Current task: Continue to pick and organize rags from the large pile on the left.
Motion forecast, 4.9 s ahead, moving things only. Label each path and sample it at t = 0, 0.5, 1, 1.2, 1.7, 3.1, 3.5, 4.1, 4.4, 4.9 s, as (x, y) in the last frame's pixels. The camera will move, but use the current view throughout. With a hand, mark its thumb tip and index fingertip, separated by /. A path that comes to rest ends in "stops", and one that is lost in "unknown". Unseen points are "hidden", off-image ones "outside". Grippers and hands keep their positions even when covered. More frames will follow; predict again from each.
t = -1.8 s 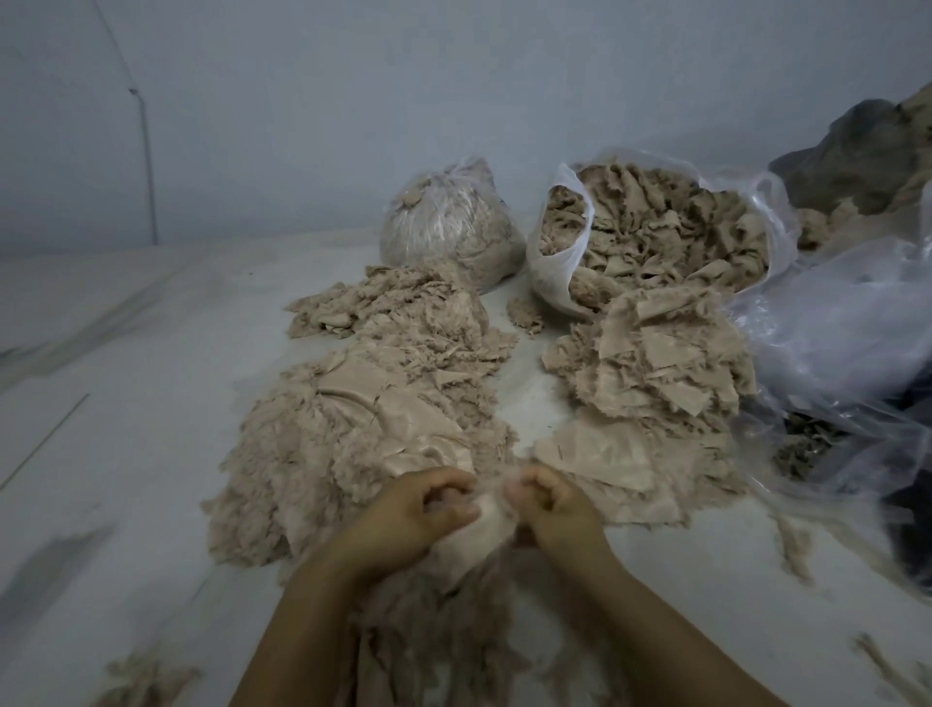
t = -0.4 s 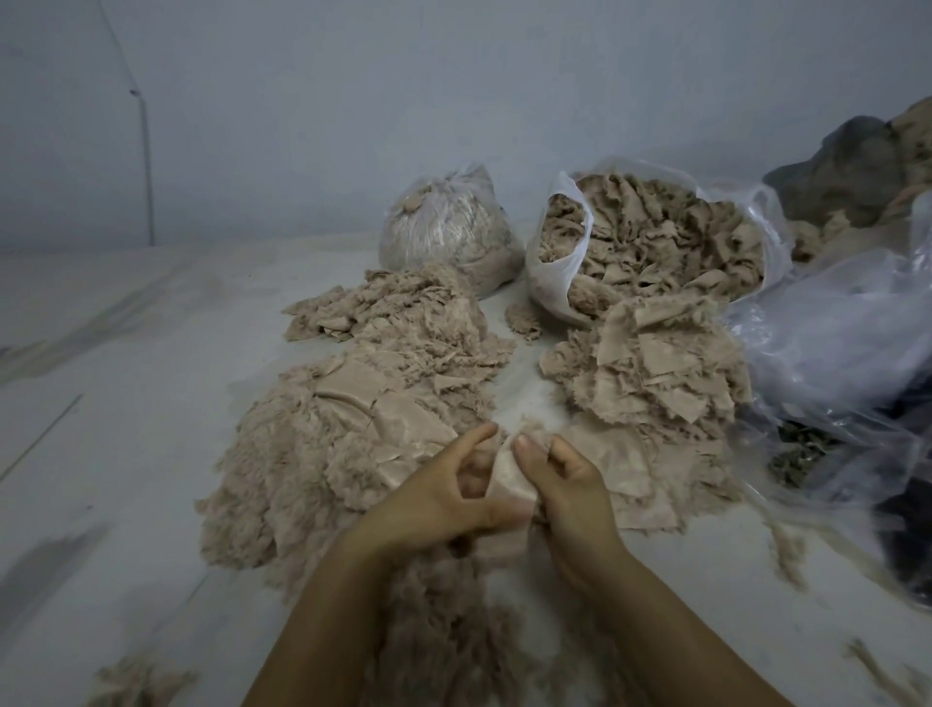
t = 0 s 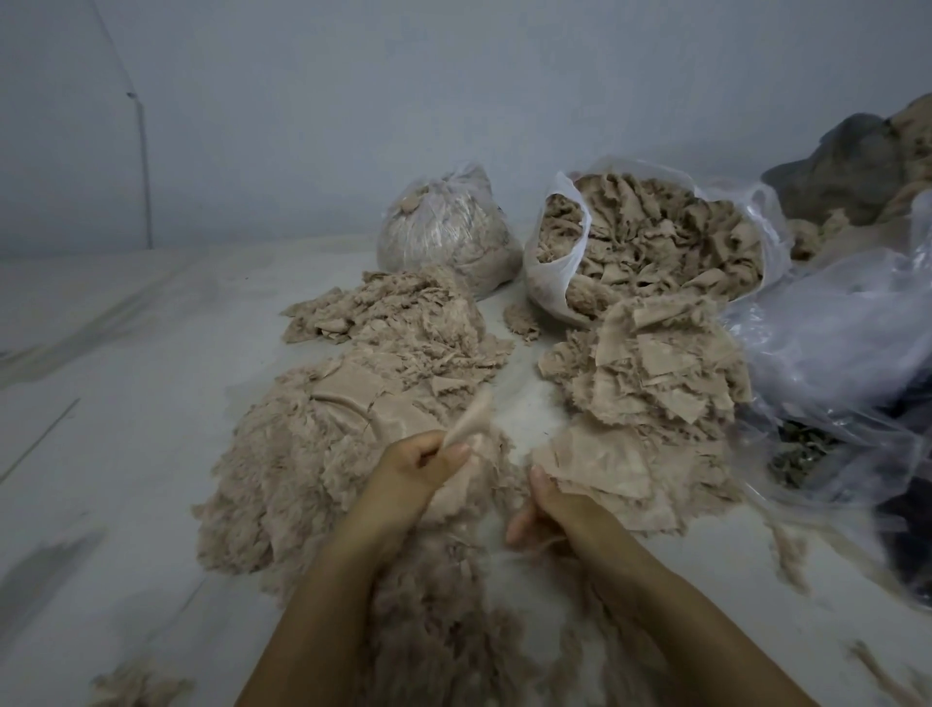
beige satin rag: (463, 459) (511, 523) (497, 512) (517, 498) (538, 514) (630, 447) stops
beige satin rag: hidden hidden hidden hidden hidden (482, 499) (502, 500) (504, 513) (523, 474) (503, 473)
left hand: (469, 446)/(481, 448) (504, 462)/(515, 465) (472, 418)/(477, 458) (473, 429)/(485, 458) (533, 456)/(536, 470) (456, 435)/(453, 457) (488, 414)/(502, 428) (444, 404)/(454, 440) (513, 466)/(513, 472) (478, 416)/(512, 431)
right hand: (524, 471)/(505, 537) (520, 464)/(499, 481) (521, 454)/(525, 482) (517, 453)/(514, 479) (544, 438)/(538, 474) (488, 441)/(472, 461) (486, 446)/(465, 451) (477, 475)/(467, 491) (545, 421)/(524, 428) (506, 440)/(493, 439)

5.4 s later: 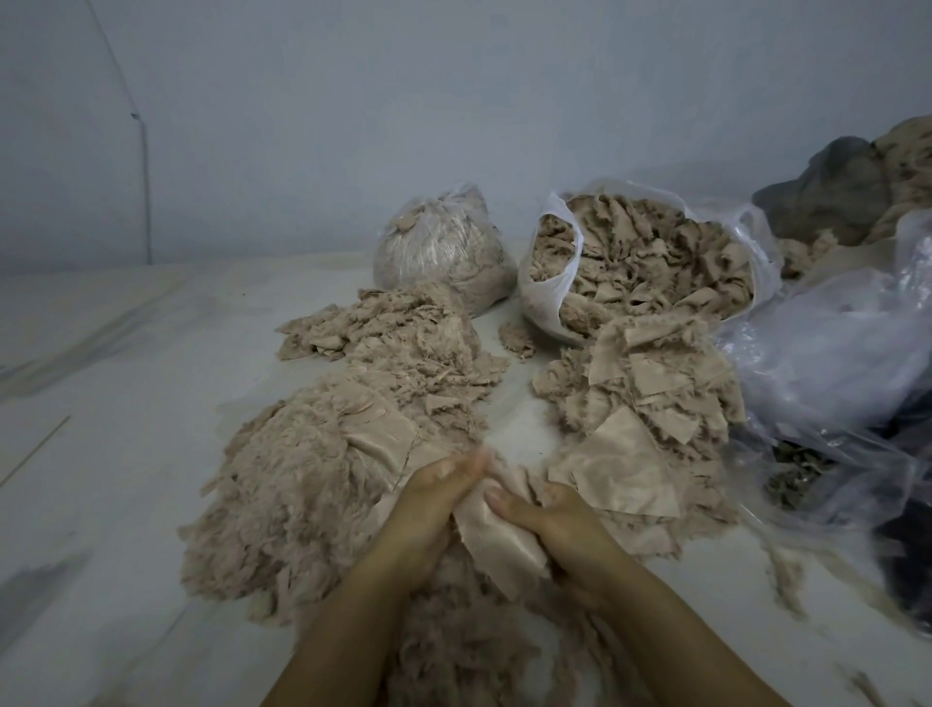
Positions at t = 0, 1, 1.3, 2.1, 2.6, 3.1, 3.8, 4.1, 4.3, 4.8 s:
beige satin rag: (499, 534) (578, 454) (585, 464) stops
frayed beige rag: hidden hidden (468, 553) (458, 523) (484, 505) (489, 520) (442, 481) (447, 466) (469, 487) (421, 453)
left hand: (491, 451)/(508, 478) (482, 466)/(492, 480) (436, 520)/(476, 492) (439, 447)/(439, 470) (434, 483)/(436, 509) (445, 556)/(445, 573) (423, 447)/(437, 439) (417, 437)/(430, 424) (451, 439)/(479, 442) (413, 432)/(417, 425)
right hand: (483, 493)/(475, 498) (608, 419)/(621, 416) (471, 530)/(483, 526) (482, 477)/(497, 507) (523, 474)/(534, 457) (525, 460)/(517, 458) (476, 523)/(466, 517) (474, 502)/(488, 528) (473, 489)/(486, 503) (465, 517)/(474, 515)

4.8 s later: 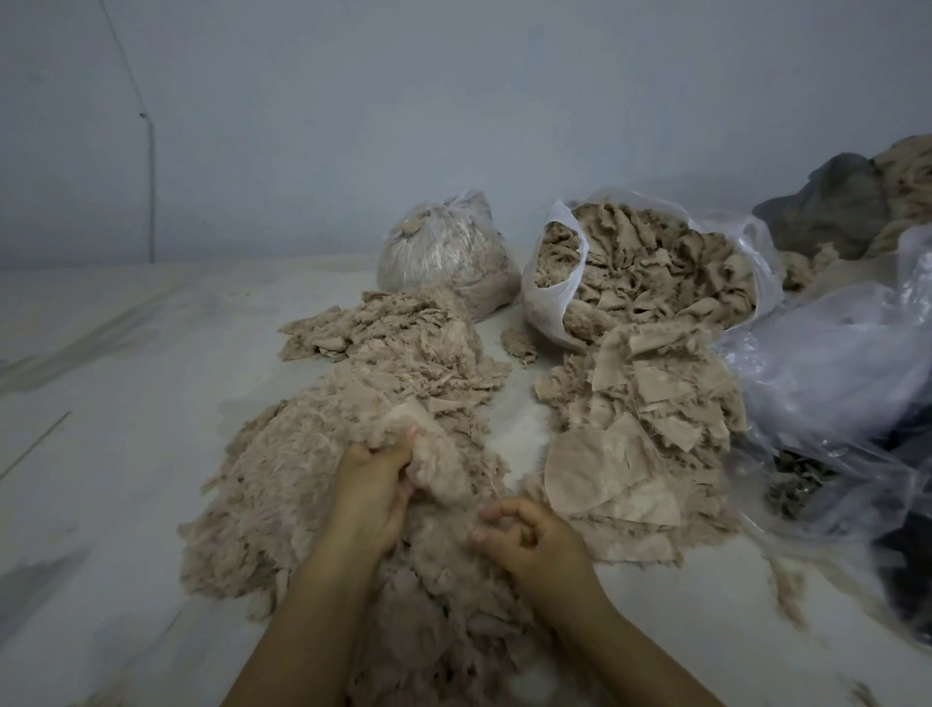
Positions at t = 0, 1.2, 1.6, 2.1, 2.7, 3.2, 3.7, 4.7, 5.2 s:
frayed beige rag: (425, 455) (503, 498) (512, 530) (576, 473) (610, 469) stops
beige satin rag: hidden hidden hidden hidden (473, 552) (499, 524) (485, 521) (470, 483) (490, 480)
left hand: (417, 434)/(421, 427) (508, 465)/(505, 460) (501, 478)/(513, 491) (445, 439)/(456, 461) (476, 492)/(482, 504) (430, 452)/(429, 488) (475, 477)/(483, 486) (454, 464)/(486, 467) (440, 424)/(467, 444)
right hand: (468, 521)/(477, 518) (522, 445)/(498, 461) (515, 455)/(529, 478) (629, 404)/(616, 442) (471, 501)/(476, 510) (529, 455)/(523, 484) (495, 465)/(488, 487) (485, 461)/(470, 485) (535, 439)/(528, 473)

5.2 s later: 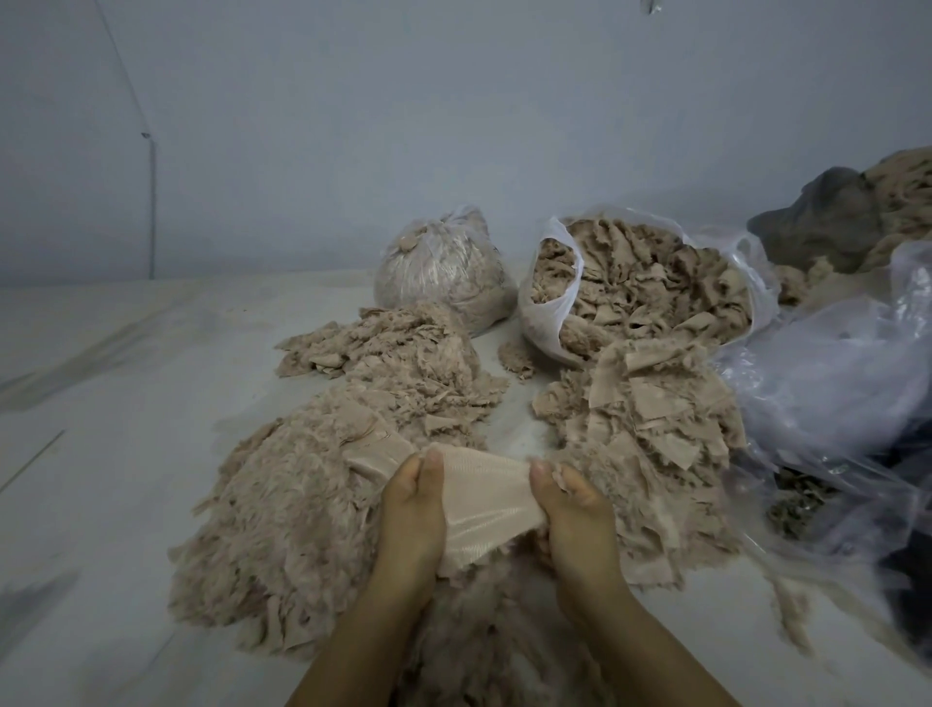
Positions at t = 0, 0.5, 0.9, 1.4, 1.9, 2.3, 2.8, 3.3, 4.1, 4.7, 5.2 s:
beige satin rag: (485, 503) (583, 493) (604, 496) stops
beige satin rag: hidden hidden (490, 514) (492, 538) (469, 533) (459, 516) (473, 513) (445, 497) (482, 520) (477, 522) (504, 513)
left hand: (435, 445)/(462, 465) (479, 579)/(463, 565) (488, 480)/(473, 506) (445, 475)/(449, 510) (453, 466)/(464, 481) (432, 447)/(432, 471) (441, 435)/(465, 461) (429, 418)/(442, 428) (449, 445)/(457, 477) (492, 462)/(494, 491) (466, 471)/(476, 492)
right hand: (531, 459)/(524, 494) (607, 477)/(611, 460) (454, 512)/(465, 524) (492, 484)/(481, 507) (451, 531)/(464, 513) (479, 553)/(472, 554) (478, 519)/(500, 554) (483, 521)/(496, 490) (526, 472)/(520, 490) (516, 466)/(521, 506) (536, 456)/(515, 482)

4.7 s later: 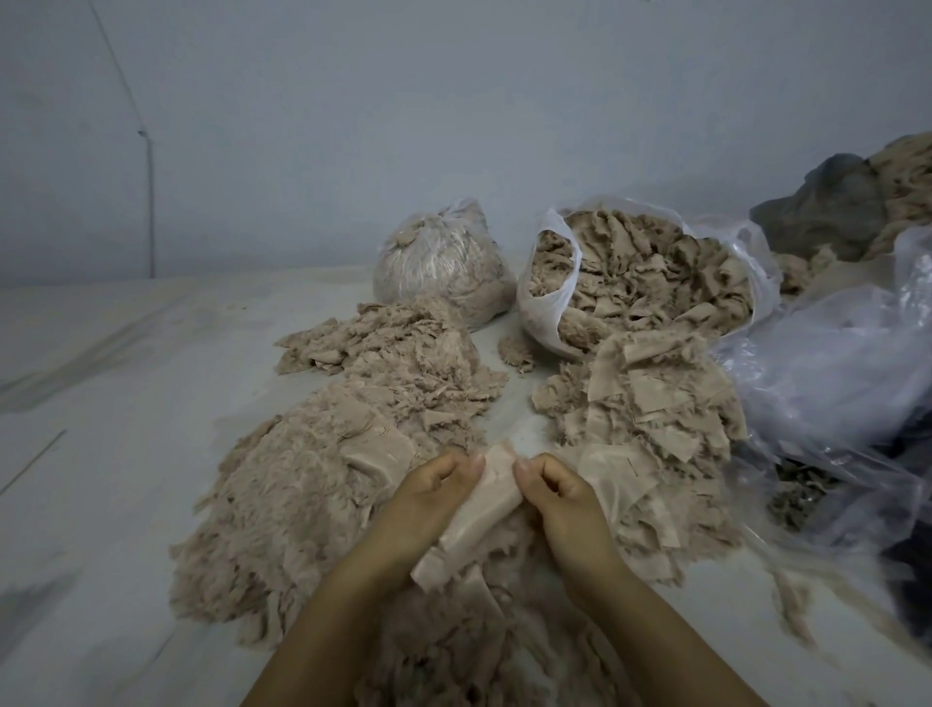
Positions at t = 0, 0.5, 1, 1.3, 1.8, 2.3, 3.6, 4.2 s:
beige satin rag: (473, 516) (501, 507) (501, 529) (477, 520) (506, 513) (613, 484) stops
beige satin rag: hidden hidden hidden hidden hidden (441, 586) (491, 572) (509, 574)
left hand: (488, 456)/(491, 485) (463, 466)/(473, 487) (517, 457)/(521, 485) (483, 450)/(492, 475) (499, 461)/(498, 483) (443, 577)/(452, 561) (481, 533)/(454, 576) (546, 557)/(525, 538)
right hand: (513, 460)/(519, 500) (533, 449)/(513, 475) (496, 448)/(477, 477) (543, 456)/(519, 496) (512, 460)/(532, 457) (448, 587)/(495, 603) (516, 541)/(508, 547) (519, 496)/(516, 536)

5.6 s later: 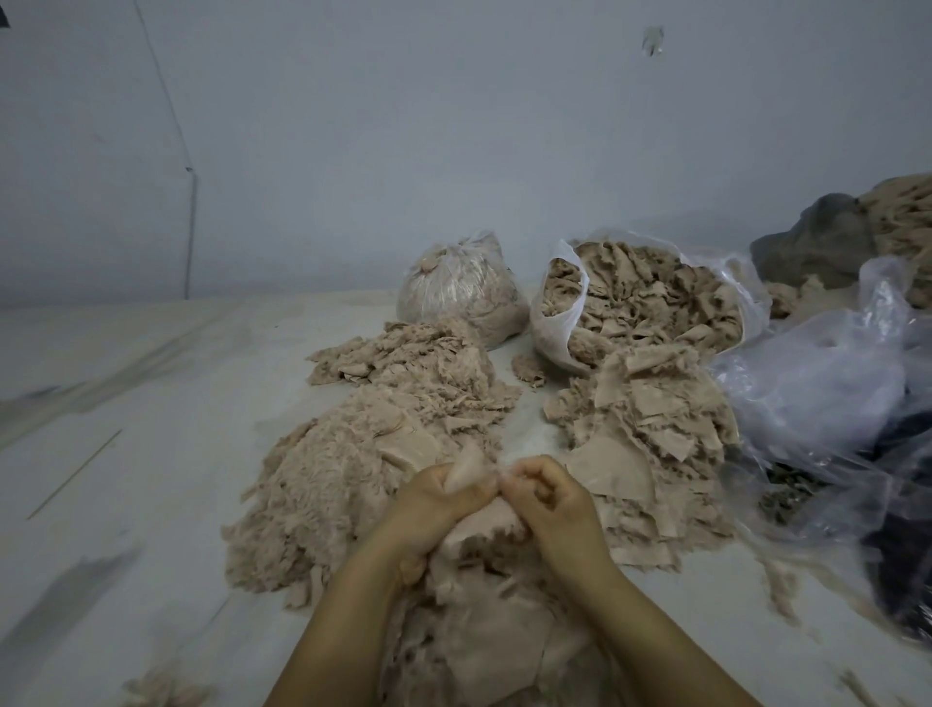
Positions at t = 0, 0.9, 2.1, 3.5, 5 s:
beige satin rag: (481, 506) (507, 518) (529, 497) (607, 454) (607, 454)
beige satin rag: (492, 634) (492, 634) (492, 634) (496, 583) (545, 501)
left hand: (502, 475)/(503, 485) (504, 461)/(524, 489) (526, 495)/(531, 518) (473, 444)/(484, 464) (530, 485)/(537, 516)
right hand: (497, 471)/(500, 480) (516, 472)/(526, 492) (547, 451)/(541, 467) (488, 522)/(491, 516) (557, 443)/(555, 472)

